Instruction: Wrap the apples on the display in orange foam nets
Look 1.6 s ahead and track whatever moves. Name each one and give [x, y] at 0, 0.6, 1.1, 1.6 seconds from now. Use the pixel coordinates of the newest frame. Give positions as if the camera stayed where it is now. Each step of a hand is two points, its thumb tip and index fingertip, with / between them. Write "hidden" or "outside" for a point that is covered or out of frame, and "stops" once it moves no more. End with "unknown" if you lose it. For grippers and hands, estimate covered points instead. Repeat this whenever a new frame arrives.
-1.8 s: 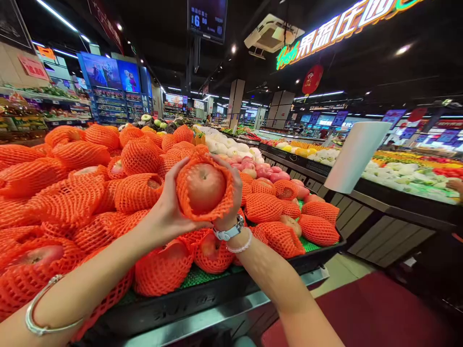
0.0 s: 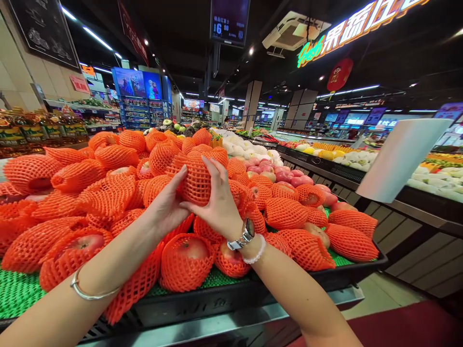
apple in orange foam net: [195, 178] [195, 181] [192, 184] [187, 191]
left hand: [190, 164]/[203, 167] [160, 144]/[184, 145] [176, 155]/[193, 154] [178, 162]/[182, 166]
right hand: [183, 198]/[202, 158] [191, 199]/[199, 165] [191, 201]/[193, 168] [183, 210]/[185, 172]

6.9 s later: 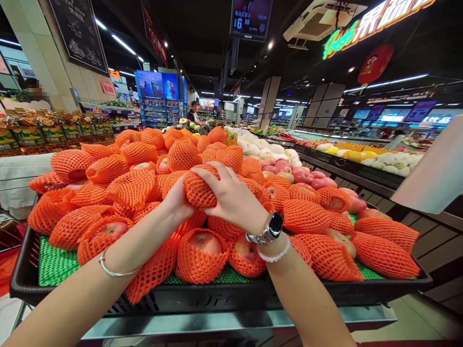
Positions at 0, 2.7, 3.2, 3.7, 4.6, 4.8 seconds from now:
apple in orange foam net: [201, 187] [263, 173] stops
orange foam net: hidden outside [165, 160] [218, 172] [218, 167] [221, 167]
left hand: [197, 172]/[208, 168] outside [160, 146]/[164, 135] [198, 170]/[209, 153] [172, 154]/[177, 152] [183, 158]/[189, 163]

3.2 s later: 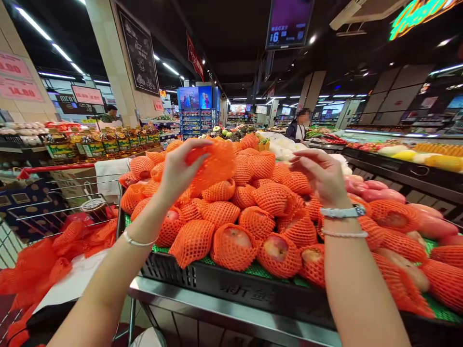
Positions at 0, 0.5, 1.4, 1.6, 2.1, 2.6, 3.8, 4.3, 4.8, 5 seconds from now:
orange foam net: [212, 164] [251, 175] [252, 171] [255, 171] [251, 180] [249, 187] [234, 170] [241, 179] [238, 176] [239, 174]
red apple: hidden hidden hidden hidden hidden hidden hidden hidden [344, 182] [356, 168]
left hand: [209, 154]/[212, 146] [234, 172]/[244, 158] [217, 160]/[221, 158] [224, 163]/[229, 166] [243, 183]/[243, 176] unknown
right hand: [297, 159]/[295, 156] [267, 176]/[266, 173] [261, 183]/[266, 159] [264, 180]/[265, 157] [251, 192]/[252, 160] [248, 200]/[247, 165] [312, 147]/[298, 150] unknown

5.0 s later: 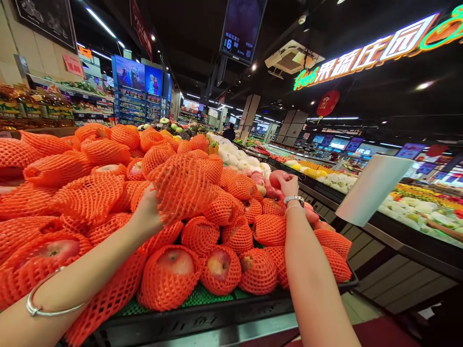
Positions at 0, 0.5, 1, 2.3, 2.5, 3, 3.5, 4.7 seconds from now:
orange foam net: [182, 188] [185, 186] [186, 187] [182, 190] [179, 191] [213, 167] [196, 180] [201, 186]
red apple: [279, 179] [244, 147] [212, 177] [189, 190] [187, 191] [211, 171] [197, 182] [200, 186]
left hand: [190, 204]/[168, 213] [194, 203]/[175, 203] [196, 210]/[183, 209] [187, 181]/[193, 178] [187, 181]/[197, 176] [173, 203]/[164, 141] [206, 205]/[191, 171] [206, 230]/[202, 176]
right hand: [276, 176]/[284, 175] [267, 138]/[245, 141] [219, 170]/[208, 170] [186, 214]/[175, 183] [193, 201]/[182, 174] [210, 183]/[218, 163] [200, 188]/[199, 173] [178, 210]/[216, 169]

